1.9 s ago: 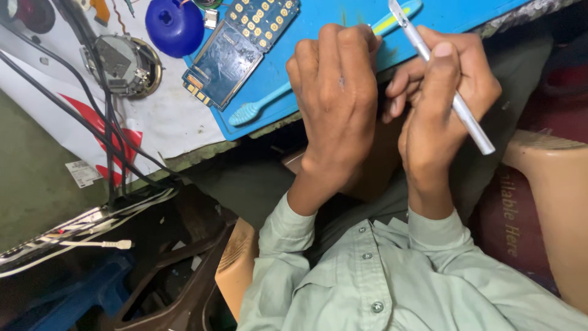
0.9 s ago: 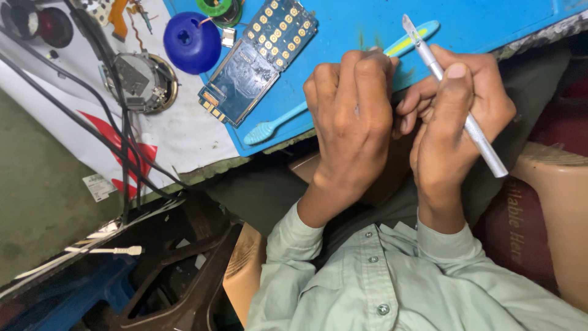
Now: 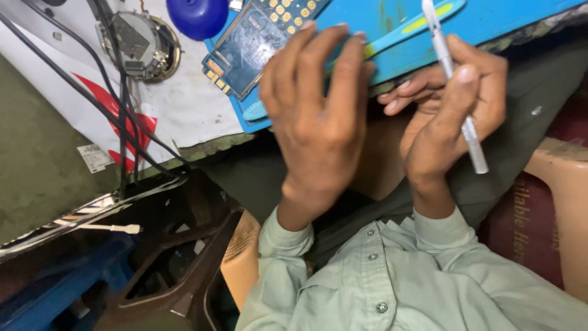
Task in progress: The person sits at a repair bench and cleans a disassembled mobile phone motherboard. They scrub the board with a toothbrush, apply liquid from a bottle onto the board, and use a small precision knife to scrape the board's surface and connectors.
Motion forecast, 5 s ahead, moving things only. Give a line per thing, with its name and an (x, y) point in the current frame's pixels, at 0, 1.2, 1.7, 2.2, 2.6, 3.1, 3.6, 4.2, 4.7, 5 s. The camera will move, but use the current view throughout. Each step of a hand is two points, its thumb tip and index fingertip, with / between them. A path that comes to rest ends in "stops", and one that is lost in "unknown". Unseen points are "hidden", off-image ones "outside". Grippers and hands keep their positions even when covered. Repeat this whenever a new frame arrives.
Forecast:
silver precision knife: (455, 85) (460, 77) (480, 72) (483, 62) (484, 86) (463, 96) (468, 83) (459, 92) (446, 101) (450, 101)
left hand: (365, 69)/(354, 46) (363, 47)/(360, 44) (369, 45)/(365, 41) (366, 45)/(360, 41) (365, 49)/(355, 42) (365, 45)/(356, 48) (359, 47)/(356, 41) (365, 46)/(358, 54) (366, 54)/(357, 51) (363, 51)/(358, 53)
right hand: (473, 76)/(447, 56) (455, 79)/(450, 44) (463, 75)/(484, 38) (474, 61)/(487, 36) (476, 76)/(482, 49) (450, 79)/(451, 58) (450, 73)/(462, 50) (441, 84)/(452, 62) (435, 85)/(444, 66) (444, 85)/(452, 63)

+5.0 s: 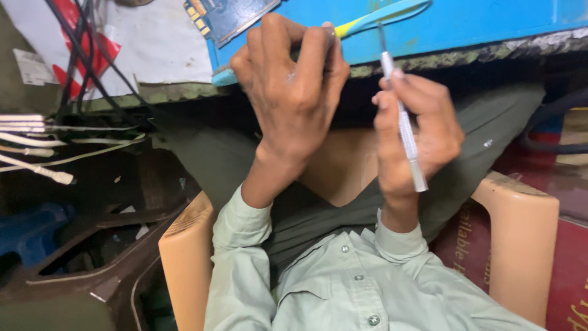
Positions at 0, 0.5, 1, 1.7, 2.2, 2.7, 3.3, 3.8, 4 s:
silver precision knife: (401, 107) (439, 92) (418, 99) (437, 95) (434, 100) (439, 102) (566, 77) (373, 69) (374, 77)
blue and yellow toothbrush: (328, 35) (327, 36) (325, 33) (319, 38) (318, 41) (318, 46) (322, 39) (322, 29) (326, 27)
left hand: (332, 43)/(326, 39) (328, 43)/(324, 41) (328, 41)/(323, 24) (328, 42)/(321, 20) (329, 45)/(324, 29) (324, 51)/(321, 26) (326, 44)/(323, 22) (337, 60)/(319, 14) (341, 60)/(320, 14)
right hand: (398, 89)/(408, 71) (416, 81)/(424, 64) (400, 83)/(409, 67) (416, 79)/(422, 67) (408, 72)/(413, 62) (425, 69)/(434, 53) (540, 39)/(542, 32) (339, 82)/(362, 26) (352, 77)/(368, 37)

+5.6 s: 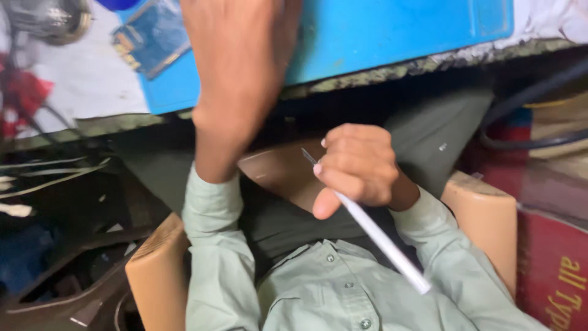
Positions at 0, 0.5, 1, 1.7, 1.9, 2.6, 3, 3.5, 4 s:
silver precision knife: (364, 219) (382, 193) (321, 295) (344, 315) outside (380, 186) (389, 109) outside outside
blue phone motherboard: (164, 35) (164, 35) (164, 35) (164, 35) (164, 35) (215, 32) (260, 25) (329, 15) (319, 6)
left hand: outside/(271, 1) (321, 26)/outside (357, 143)/(365, 81) (431, 204)/(422, 131) (357, 223)/(401, 184) (206, 59)/(181, 39) unknown
right hand: (314, 219)/(323, 172) (332, 204)/(331, 153) (341, 317)/(320, 274) (326, 322)/(304, 282) outside/(318, 285) outside outside (373, 30)/outside (399, 139)/(393, 8)

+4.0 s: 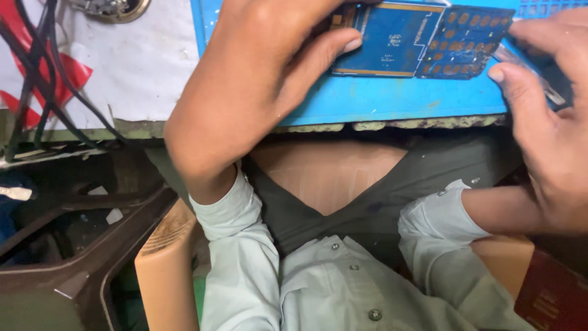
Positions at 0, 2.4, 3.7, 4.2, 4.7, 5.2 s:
blue phone motherboard: (421, 41) (405, 55) stops
left hand: (334, 47)/(343, 8) outside unknown

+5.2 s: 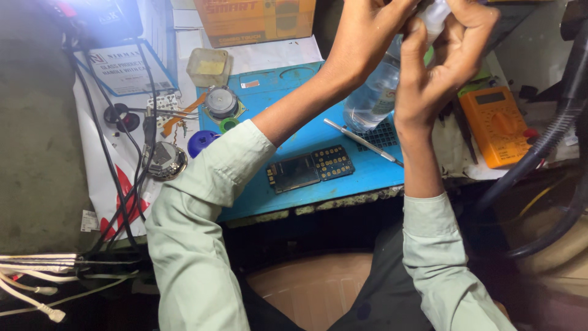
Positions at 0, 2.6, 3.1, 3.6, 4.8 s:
blue and yellow toothbrush: hidden hidden (409, 76) (429, 156) (299, 91)
clear plastic bottle: (384, 79) (388, 74) (382, 77) hidden (376, 90)
right hand: (418, 23)/(447, 1) (434, 21)/outside (445, 36)/(478, 1) (539, 146)/(475, 103) (286, 27)/(281, 28)

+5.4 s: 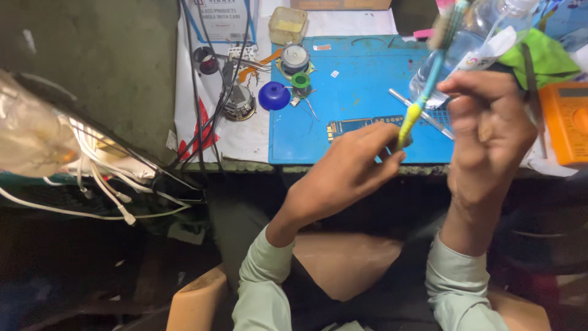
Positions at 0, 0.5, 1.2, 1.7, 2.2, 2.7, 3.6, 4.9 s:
blue and yellow toothbrush: (428, 85) (424, 109) (430, 121) (388, 107) (444, 114) (479, 105) (466, 111) (451, 112)
left hand: (404, 162)/(398, 149) (403, 163)/(404, 141) (391, 167)/(404, 151) (377, 162)/(383, 145) (406, 164)/(410, 153) (431, 142)/(428, 129) (418, 155)/(423, 137) (411, 154)/(408, 137)
right hand: (450, 98)/(452, 84) (405, 132)/(418, 110) (407, 110)/(397, 96) (385, 109)/(380, 106) (407, 102)/(396, 106) (454, 88)/(434, 92) (432, 95)/(416, 100) (414, 93)/(405, 101)

